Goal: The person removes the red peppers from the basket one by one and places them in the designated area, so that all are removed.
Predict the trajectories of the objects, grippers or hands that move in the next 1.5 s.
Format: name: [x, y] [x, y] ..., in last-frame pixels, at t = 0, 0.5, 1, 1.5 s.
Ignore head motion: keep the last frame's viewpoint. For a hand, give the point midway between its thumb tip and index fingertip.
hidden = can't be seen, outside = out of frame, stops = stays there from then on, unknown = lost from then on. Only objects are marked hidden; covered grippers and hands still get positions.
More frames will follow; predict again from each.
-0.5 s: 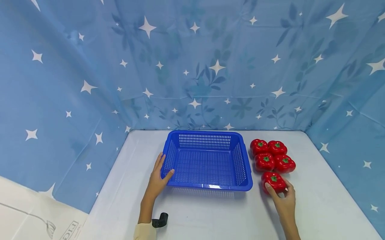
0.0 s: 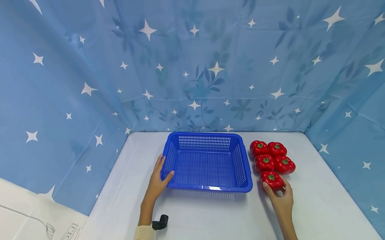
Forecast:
right hand: [278, 180] [277, 180] [280, 181] [288, 179]

